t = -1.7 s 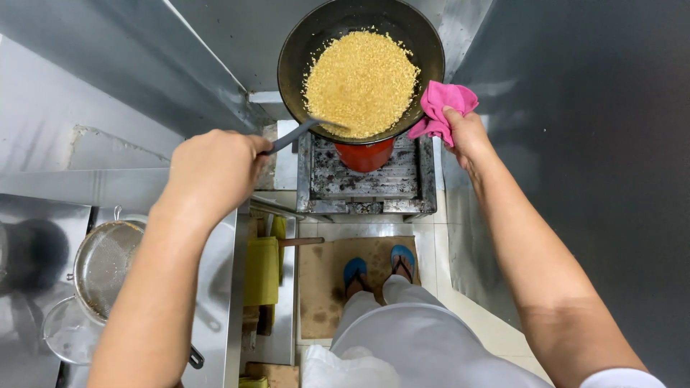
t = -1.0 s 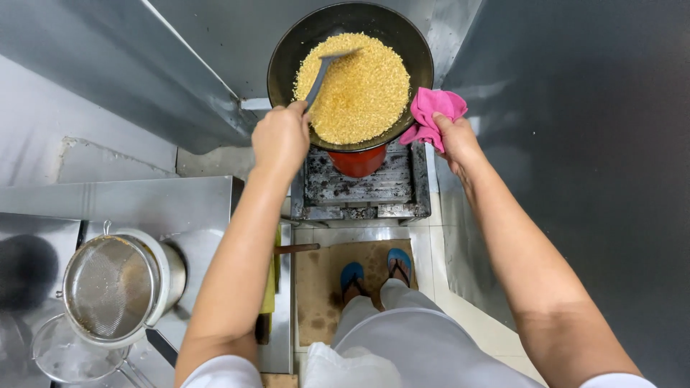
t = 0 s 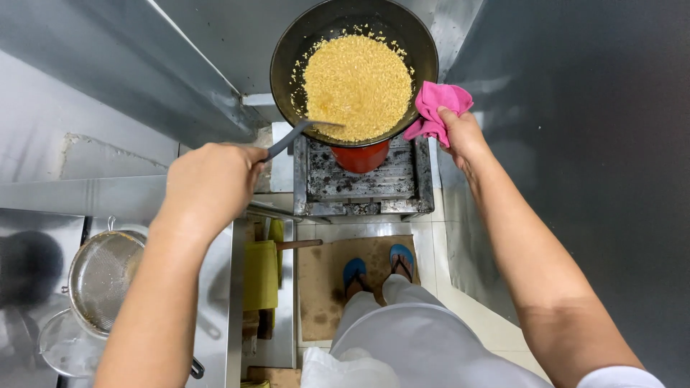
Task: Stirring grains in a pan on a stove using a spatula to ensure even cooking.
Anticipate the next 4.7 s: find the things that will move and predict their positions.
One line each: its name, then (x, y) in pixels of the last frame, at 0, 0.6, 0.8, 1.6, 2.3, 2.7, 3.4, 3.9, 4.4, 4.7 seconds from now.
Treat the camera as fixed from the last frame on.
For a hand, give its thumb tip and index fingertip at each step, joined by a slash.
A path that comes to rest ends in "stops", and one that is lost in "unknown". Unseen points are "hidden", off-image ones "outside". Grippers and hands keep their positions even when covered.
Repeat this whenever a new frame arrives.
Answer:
grey slotted spatula: (298, 129) (326, 76) (331, 59) (312, 130) (325, 77) (332, 80) (295, 135) (316, 92) (352, 89) (346, 120)
left hand: (252, 167)/(263, 162) (309, 121)/(310, 111) (323, 106)/(325, 98) (274, 162)/(283, 154) (308, 126)/(310, 116) (314, 126)/(319, 116) (247, 167)/(257, 160) (290, 132)/(295, 123) (337, 134)/(340, 124) (312, 161)/(319, 151)

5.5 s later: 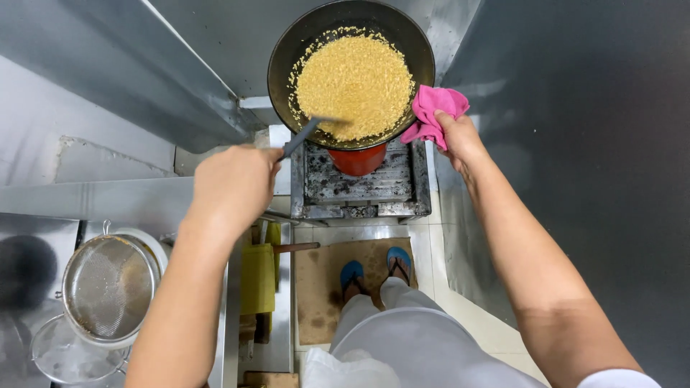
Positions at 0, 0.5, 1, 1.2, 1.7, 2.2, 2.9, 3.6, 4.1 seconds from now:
grey slotted spatula: (306, 130) (312, 93) (338, 111) (314, 119) (320, 114) (319, 108) (350, 123) (325, 109) (323, 110)
left hand: (272, 169)/(280, 167) (293, 143)/(294, 132) (311, 156)/(319, 145) (276, 153)/(284, 147) (299, 166)/(306, 148) (303, 157)/(309, 145) (335, 171)/(338, 162) (319, 152)/(317, 151) (317, 154)/(317, 151)

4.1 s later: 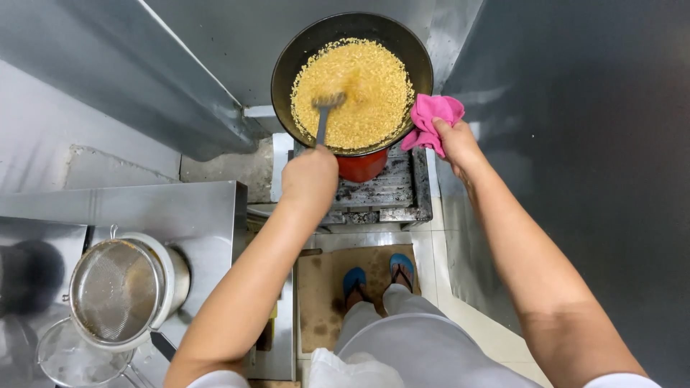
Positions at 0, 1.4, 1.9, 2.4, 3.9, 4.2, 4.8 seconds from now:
grey slotted spatula: (323, 120) (324, 98) (301, 135) (321, 123) (352, 78) (339, 106) (291, 106)
left hand: (318, 163)/(318, 159) (301, 131)/(307, 130) (272, 154)/(282, 156) (295, 159)/(295, 148) (308, 92)/(319, 84) (280, 107)/(301, 99) (233, 121)/(260, 116)

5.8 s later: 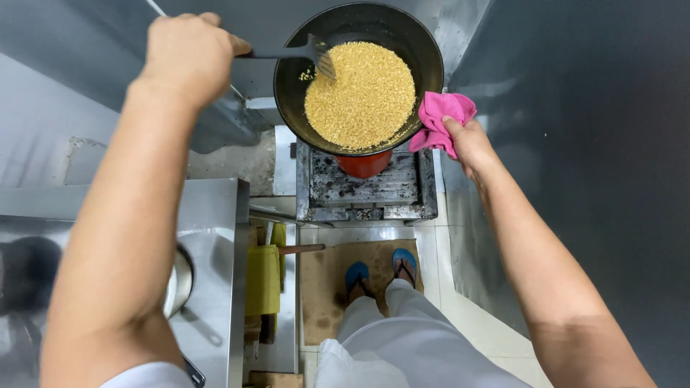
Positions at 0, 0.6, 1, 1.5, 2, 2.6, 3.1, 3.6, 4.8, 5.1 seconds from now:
grey slotted spatula: (291, 53) (302, 120) (337, 115) (348, 109) (313, 134) (289, 119) (272, 89) (285, 83) (348, 124) (330, 116)
left hand: (219, 58)/(250, 50) (244, 137)/(257, 127) (295, 148)/(305, 136) (326, 148)/(334, 136) (271, 167)/(283, 157) (241, 147)/(253, 142) (256, 129)/(257, 115) (269, 122)/(271, 110) (326, 169)/(334, 157) (317, 161)/(317, 157)

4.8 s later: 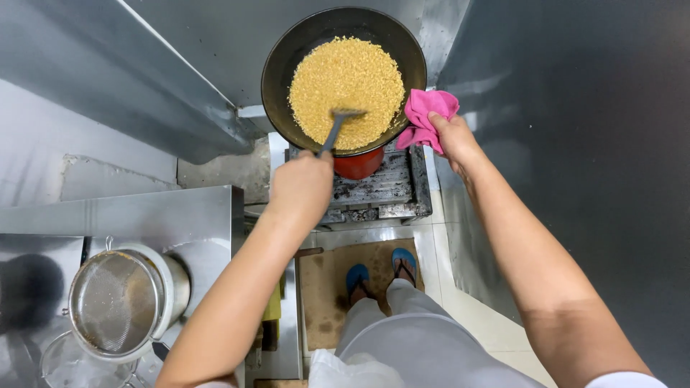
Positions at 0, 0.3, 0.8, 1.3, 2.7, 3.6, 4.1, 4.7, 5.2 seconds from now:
grey slotted spatula: (336, 127) (318, 121) (326, 131) (336, 136) (351, 134) (333, 63) (318, 113) (258, 118) (259, 82)
left hand: (317, 173)/(324, 160) (307, 166)/(308, 162) (316, 176)/(317, 173) (328, 183)/(328, 184) (339, 188)/(346, 175) (313, 90)/(315, 85) (273, 127)/(281, 120) (187, 139)/(213, 140) (200, 89)/(217, 92)

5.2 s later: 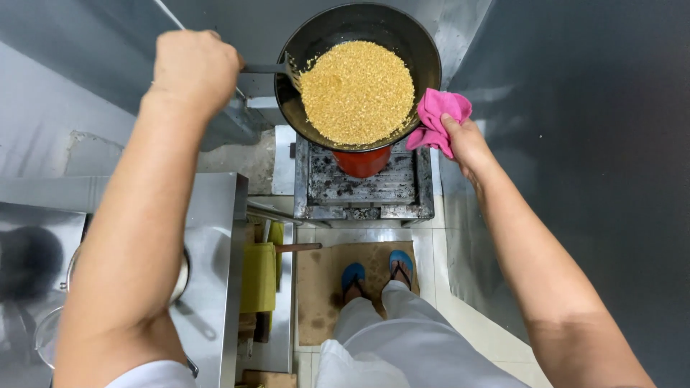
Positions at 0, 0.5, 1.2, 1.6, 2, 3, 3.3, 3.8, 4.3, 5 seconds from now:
grey slotted spatula: (272, 69) (300, 116) (335, 121) (351, 147) (358, 126) (340, 165) (318, 192) (311, 213) (309, 211) (278, 190)
pink cloth: (439, 117) (440, 117) (470, 132) (430, 193) (437, 221) (384, 163) (381, 157) (386, 150) (385, 150) (370, 193)
left hand: (213, 72)/(229, 76) (254, 119)/(251, 118) (299, 170)/(305, 157) (314, 196)/(324, 180) (328, 160)/(337, 151) (324, 199)/(328, 182) (311, 213)/(313, 193) (308, 219)/(314, 206) (306, 218)/(312, 205) (286, 220)/(272, 205)
right hand: (442, 114)/(430, 115) (429, 109)/(428, 113) (497, 118)/(474, 134) (434, 178)/(437, 169) (442, 204)/(445, 196) (374, 152)/(384, 141) (375, 143)/(385, 138) (380, 134)/(390, 134) (380, 133)/(389, 134) (367, 177)/(373, 174)

